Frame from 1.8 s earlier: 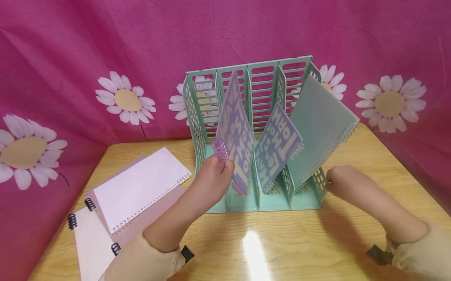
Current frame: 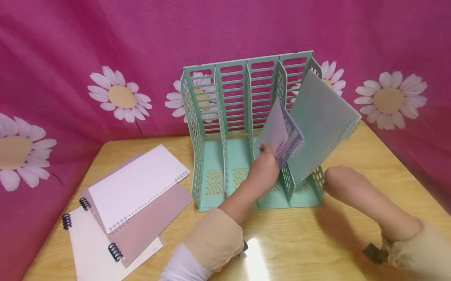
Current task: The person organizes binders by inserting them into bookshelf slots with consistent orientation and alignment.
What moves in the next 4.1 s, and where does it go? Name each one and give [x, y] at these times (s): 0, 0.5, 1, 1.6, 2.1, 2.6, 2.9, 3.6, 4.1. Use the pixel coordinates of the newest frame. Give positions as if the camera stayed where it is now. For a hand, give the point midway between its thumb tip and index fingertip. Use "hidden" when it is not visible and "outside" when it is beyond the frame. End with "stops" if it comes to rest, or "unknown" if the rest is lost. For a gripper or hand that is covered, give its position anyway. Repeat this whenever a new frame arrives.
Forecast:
left hand: [270, 149] [274, 153] [276, 154] [269, 153] [235, 153] [194, 169] [176, 179] [147, 201] [136, 209]

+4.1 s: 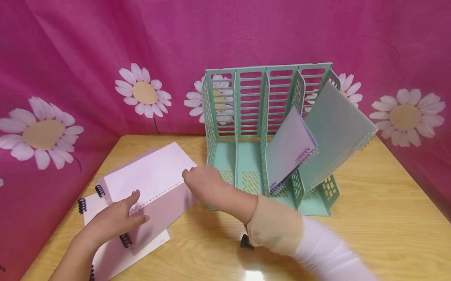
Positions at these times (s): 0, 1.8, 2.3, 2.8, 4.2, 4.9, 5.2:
light pink spiral notebook: [149, 178] [149, 178] [149, 178] [154, 173] [152, 147] [156, 144] [157, 142]
right hand: [199, 181] [184, 182] [183, 187] [182, 189] [184, 185] stops

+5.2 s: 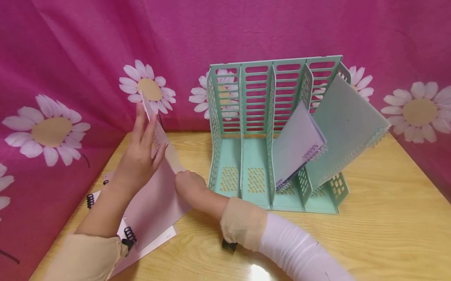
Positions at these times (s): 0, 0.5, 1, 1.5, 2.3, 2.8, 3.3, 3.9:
light pink spiral notebook: [161, 139] [161, 134] [162, 134] [166, 135] [160, 136] [158, 137] [157, 130] [179, 132]
left hand: [166, 130] [177, 147] [178, 157] [175, 157] [166, 158] [163, 166] [167, 164] [185, 176]
right hand: [188, 182] [188, 182] [188, 182] [187, 182] [190, 181] [215, 169] [242, 158] [267, 163]

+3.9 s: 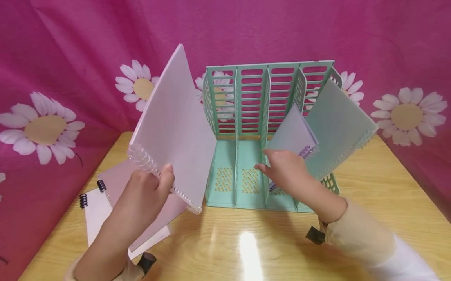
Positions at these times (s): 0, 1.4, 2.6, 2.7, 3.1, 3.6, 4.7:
light pink spiral notebook: [175, 131] [244, 132] [257, 120] [260, 122] [262, 128] [264, 134] [262, 136]
left hand: [180, 175] [232, 164] [249, 152] [249, 154] [255, 156] [265, 162] [261, 165]
right hand: [262, 163] [318, 182] [333, 191] [333, 191] [333, 192] [332, 190] [336, 189]

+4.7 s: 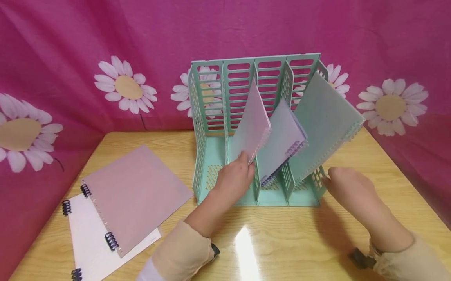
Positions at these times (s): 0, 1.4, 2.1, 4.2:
left hand: [251, 162] [192, 159] [149, 167] [93, 181]
right hand: [324, 182] [264, 165] [219, 171] [129, 227]

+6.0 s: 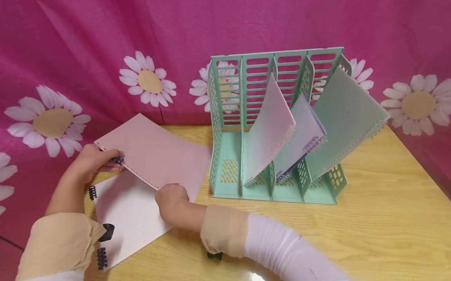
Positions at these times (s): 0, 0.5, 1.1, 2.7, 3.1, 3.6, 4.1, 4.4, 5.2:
dusty pink binder with black rings: [156, 156] [155, 140] [163, 139] [168, 132] [158, 128] [133, 110] [147, 109] [169, 110] [232, 108]
left hand: [130, 155] [139, 149] [165, 136] [171, 160] [165, 164] [156, 163] [170, 168] [189, 162] [229, 156]
right hand: [174, 198] [181, 194] [189, 189] [199, 188] [207, 183] [240, 177] [271, 177] [292, 180] [340, 181]

